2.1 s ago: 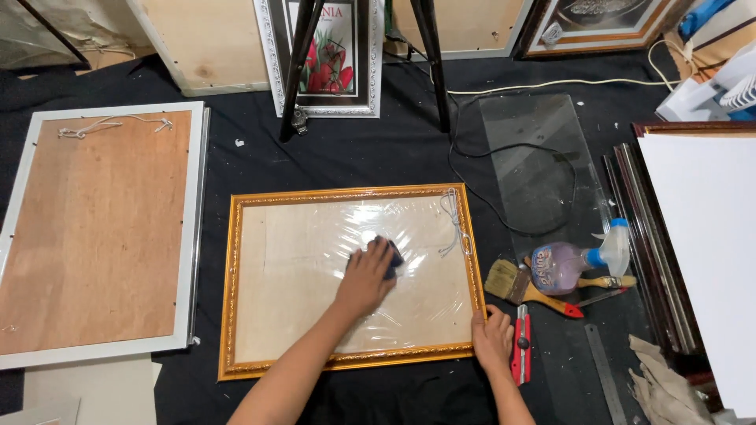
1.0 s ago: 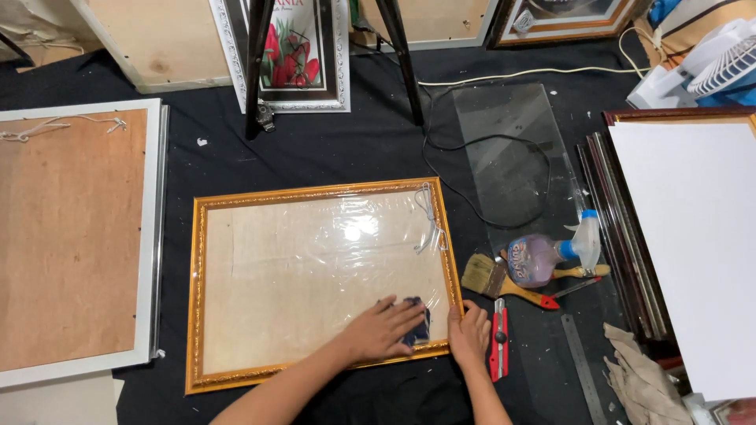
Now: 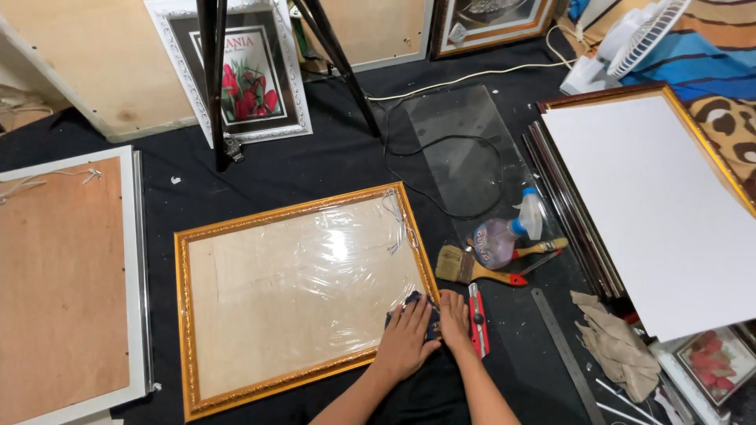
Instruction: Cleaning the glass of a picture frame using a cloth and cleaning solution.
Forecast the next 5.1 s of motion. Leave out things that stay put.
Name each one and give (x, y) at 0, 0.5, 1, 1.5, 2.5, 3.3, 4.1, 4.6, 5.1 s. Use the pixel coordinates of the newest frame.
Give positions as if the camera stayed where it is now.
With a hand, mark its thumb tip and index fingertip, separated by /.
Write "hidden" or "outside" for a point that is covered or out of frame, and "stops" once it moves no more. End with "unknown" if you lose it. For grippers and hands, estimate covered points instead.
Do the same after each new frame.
dark blue cloth: (418, 314) (400, 337) (394, 245) (400, 244) (367, 235) (300, 216) (278, 241) (279, 354) (238, 241)
left hand: (441, 342)/(431, 305) (412, 371)/(414, 339) (411, 268)/(404, 240) (423, 267)/(411, 241) (385, 255)/(373, 232) (321, 232)/(301, 209) (296, 259)/(277, 235) (297, 390)/(284, 351) (260, 252)/(235, 234)

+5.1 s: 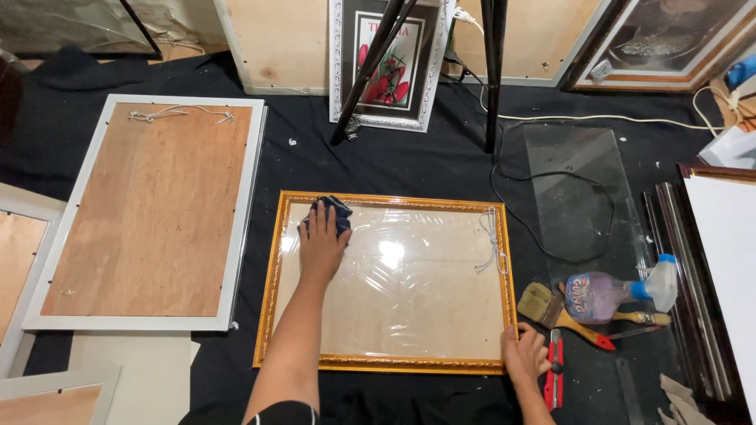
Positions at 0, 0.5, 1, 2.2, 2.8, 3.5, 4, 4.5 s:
dark blue cloth: (332, 214) (297, 328) (307, 207) (497, 334) (302, 293) (464, 284) (313, 258) (503, 263)
left hand: (349, 231)/(330, 206) (315, 362)/(300, 321) (331, 221)/(306, 197) (527, 375)/(519, 334) (327, 303)/(298, 288) (481, 314)/(473, 280) (338, 267)/(309, 253) (522, 289)/(512, 256)

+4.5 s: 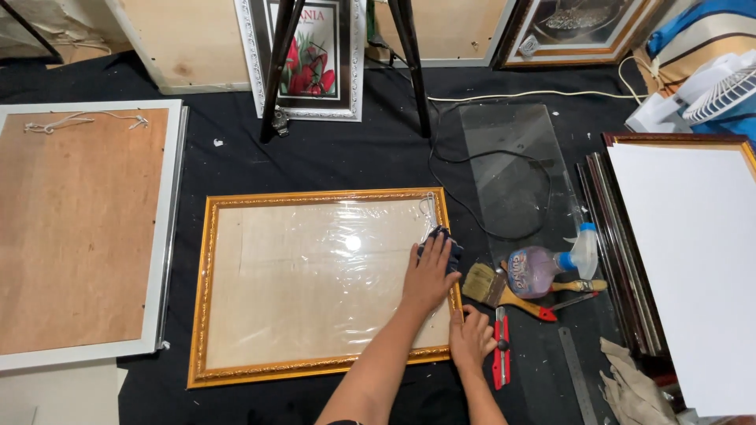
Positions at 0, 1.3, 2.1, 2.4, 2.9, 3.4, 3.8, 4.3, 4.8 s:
dark blue cloth: (442, 247) (431, 207) (218, 223) (337, 217) (439, 280) (426, 248) (407, 279) (354, 233) (330, 337)
left hand: (461, 271)/(450, 240) (454, 223)/(438, 199) (231, 233)/(206, 219) (349, 231)/(339, 210) (441, 306)/(450, 280) (414, 264)/(432, 244) (392, 302)/(412, 278) (333, 253)/(358, 231) (315, 362)/(339, 340)

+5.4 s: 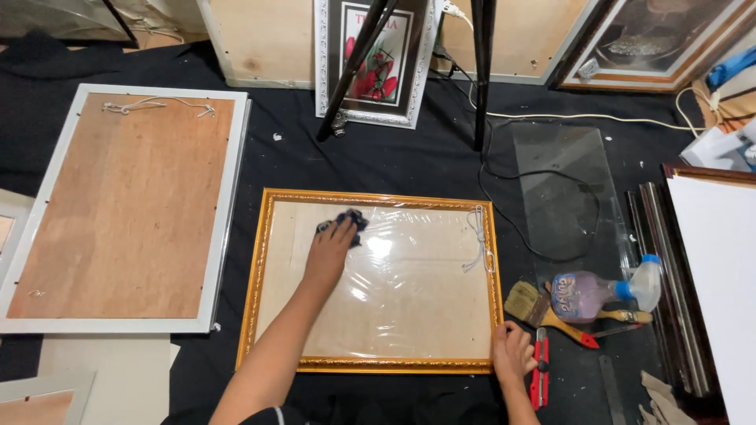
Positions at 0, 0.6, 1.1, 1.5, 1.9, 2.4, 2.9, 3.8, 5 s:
dark blue cloth: (346, 226) (323, 241) (292, 320) (290, 219) (291, 253) (345, 341) (255, 346) (307, 292) (418, 264)
left hand: (336, 248)/(355, 224) (299, 265)/(328, 239) (264, 352)/(300, 321) (289, 243)/(295, 217) (286, 280)/(294, 249) (331, 337)/(326, 310) (250, 320)/(210, 330) (240, 314)/(174, 347) (255, 315)/(178, 349)
right hand: (504, 323)/(503, 326) (504, 323)/(507, 325) (505, 321)/(508, 326) (504, 321)/(508, 326) (504, 321)/(506, 326) (483, 322)/(501, 312) (259, 363)/(262, 329) (310, 313)/(304, 290) (387, 259)/(394, 242)

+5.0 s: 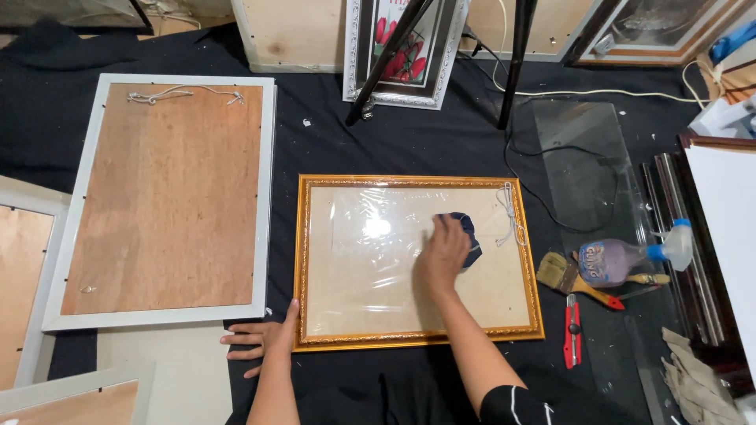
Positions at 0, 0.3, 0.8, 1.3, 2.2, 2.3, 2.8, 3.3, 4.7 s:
dark blue cloth: (464, 237) (415, 225) (370, 205) (495, 190) (312, 209) (305, 235) (468, 293) (338, 331) (494, 211)
left hand: (302, 296)/(229, 333) (301, 295)/(229, 333) (301, 297)/(229, 334) (301, 296)/(228, 334) (301, 295)/(231, 332) (301, 296)/(230, 333) (306, 295)/(231, 331) (276, 297)/(226, 331) (297, 298)/(227, 336)
right hand: (429, 234)/(435, 218) (411, 241)/(418, 222) (374, 218)/(367, 197) (485, 202)/(499, 187) (309, 231)/(308, 208) (305, 259)/(303, 235) (474, 313)/(467, 289) (350, 350)/(340, 329) (505, 208)/(504, 184)

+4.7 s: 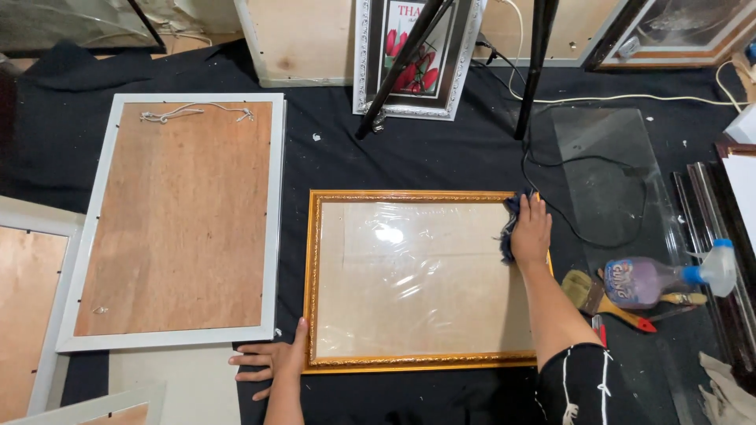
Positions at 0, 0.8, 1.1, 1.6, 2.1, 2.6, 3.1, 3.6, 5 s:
dark blue cloth: (514, 223) (455, 206) (344, 207) (499, 238) (398, 268) (429, 297) (450, 322) (343, 358) (588, 352)
gold picture frame: (426, 279) (426, 279) (426, 279) (426, 279) (426, 279) (426, 279) (426, 279) (426, 279) (442, 279)
left hand: (308, 315)/(238, 353) (311, 314)/(241, 353) (307, 314)/(239, 352) (312, 314)/(240, 352) (309, 311)/(238, 352) (310, 313)/(240, 351) (300, 329)/(247, 340) (318, 341)/(297, 336) (327, 346)/(328, 335)
right hand: (526, 220)/(524, 195) (441, 219)/(455, 205) (335, 228)/(338, 207) (498, 258)/(500, 237) (395, 289)/(398, 268) (440, 322)/(432, 297) (457, 346)/(450, 322) (364, 381)/(343, 367) (587, 324)/(589, 324)

